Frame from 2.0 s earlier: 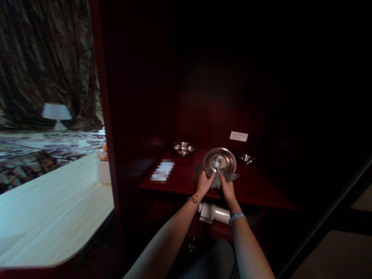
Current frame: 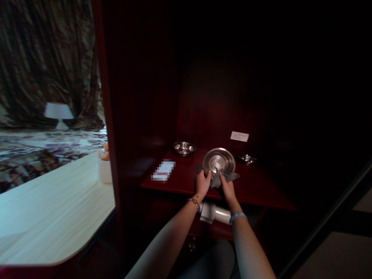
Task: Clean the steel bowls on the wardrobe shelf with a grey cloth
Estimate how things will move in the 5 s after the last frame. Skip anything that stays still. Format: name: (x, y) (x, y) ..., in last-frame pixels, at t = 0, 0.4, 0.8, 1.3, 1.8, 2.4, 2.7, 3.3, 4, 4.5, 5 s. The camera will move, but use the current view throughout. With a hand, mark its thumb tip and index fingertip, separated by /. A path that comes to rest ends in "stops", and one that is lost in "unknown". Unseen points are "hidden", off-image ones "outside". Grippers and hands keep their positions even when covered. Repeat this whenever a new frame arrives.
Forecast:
large steel bowl: (219, 164) (220, 163) (220, 163) (221, 163) (219, 164) (220, 163) (219, 164) (216, 165) (209, 163) (208, 169) (207, 173)
grey cloth: (219, 180) (219, 179) (219, 179) (219, 179) (219, 180) (219, 179) (219, 180) (221, 178) (226, 177) (232, 178) (232, 178)
left hand: (210, 172)/(210, 174) (211, 172)/(211, 174) (211, 171)/(211, 174) (217, 174)/(217, 180) (209, 169)/(211, 176) (214, 173)/(205, 164) (213, 173)/(202, 161) (207, 183)/(214, 177) (202, 174)/(205, 175) (202, 180)/(203, 182) (201, 186)/(202, 188)
right hand: (220, 174)/(219, 174) (221, 175)/(220, 173) (221, 174)/(220, 172) (222, 174)/(221, 171) (219, 174)/(218, 173) (221, 174)/(220, 175) (221, 174)/(220, 176) (220, 174)/(218, 174) (228, 172)/(221, 181) (234, 174)/(230, 174) (231, 174)/(231, 173)

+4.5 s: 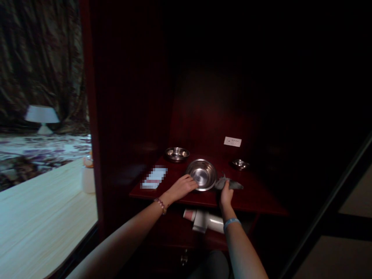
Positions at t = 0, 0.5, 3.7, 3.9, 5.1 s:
grey cloth: (226, 184) (225, 184) hidden (208, 182) (207, 183)

